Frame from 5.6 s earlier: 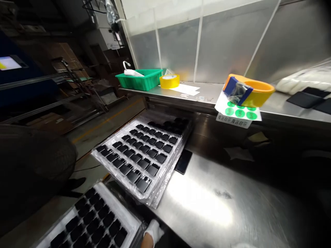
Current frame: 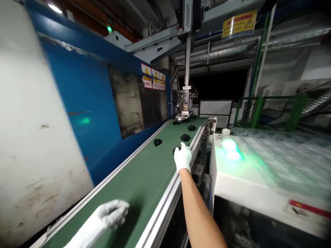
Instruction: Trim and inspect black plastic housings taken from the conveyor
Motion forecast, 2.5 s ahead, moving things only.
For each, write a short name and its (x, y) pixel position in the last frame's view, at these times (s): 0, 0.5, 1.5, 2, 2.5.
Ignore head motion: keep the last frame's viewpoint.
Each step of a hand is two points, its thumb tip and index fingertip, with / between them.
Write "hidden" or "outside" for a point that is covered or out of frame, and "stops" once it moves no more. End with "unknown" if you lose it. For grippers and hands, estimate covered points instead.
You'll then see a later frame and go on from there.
left hand: (132, 198)/(131, 197) (159, 141)/(157, 140) unknown

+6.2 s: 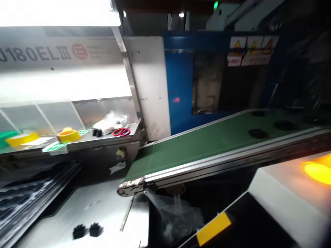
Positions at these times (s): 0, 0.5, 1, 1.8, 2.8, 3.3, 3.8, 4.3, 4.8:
black plastic housing: (79, 231) (79, 231) (79, 231) (80, 235) (24, 240) (10, 246) outside outside outside
black plastic housing: (96, 229) (96, 229) (96, 229) outside (45, 238) (33, 244) outside outside outside

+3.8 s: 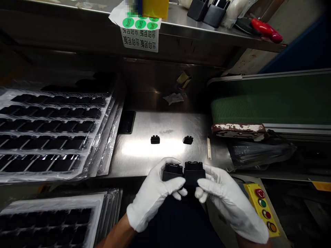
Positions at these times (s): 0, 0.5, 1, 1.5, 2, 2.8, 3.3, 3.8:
black plastic housing: (173, 174) (174, 178) (172, 188) (171, 201) (170, 198) (176, 175) hidden hidden
black plastic housing: (194, 174) (195, 176) (197, 182) (199, 201) (198, 198) (209, 180) outside outside
left hand: (187, 181)/(182, 165) (182, 187)/(185, 170) (185, 194)/(189, 181) (178, 196)/(172, 167) (178, 194)/(169, 165) (193, 186)/(192, 174) unknown
right hand: (195, 180)/(188, 169) (196, 180)/(192, 176) (196, 194)/(191, 176) (193, 201)/(193, 177) (195, 196)/(192, 172) (209, 193)/(207, 176) outside outside

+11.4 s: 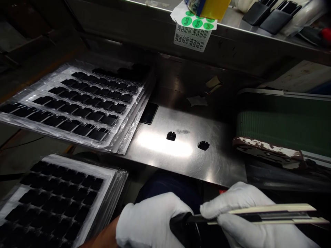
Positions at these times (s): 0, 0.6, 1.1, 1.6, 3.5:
black plastic housing: (185, 229) (188, 235) (186, 230) (197, 173) outside
cream utility knife: (259, 215) (250, 205) (260, 212) (228, 186) hidden
left hand: (189, 224)/(180, 219) (190, 229)/(181, 227) (214, 247)/(202, 236) (209, 194)/(205, 187) unknown
right hand: (217, 218)/(209, 222) (211, 219)/(201, 225) (228, 199)/(221, 193) (223, 180)/(221, 177) outside

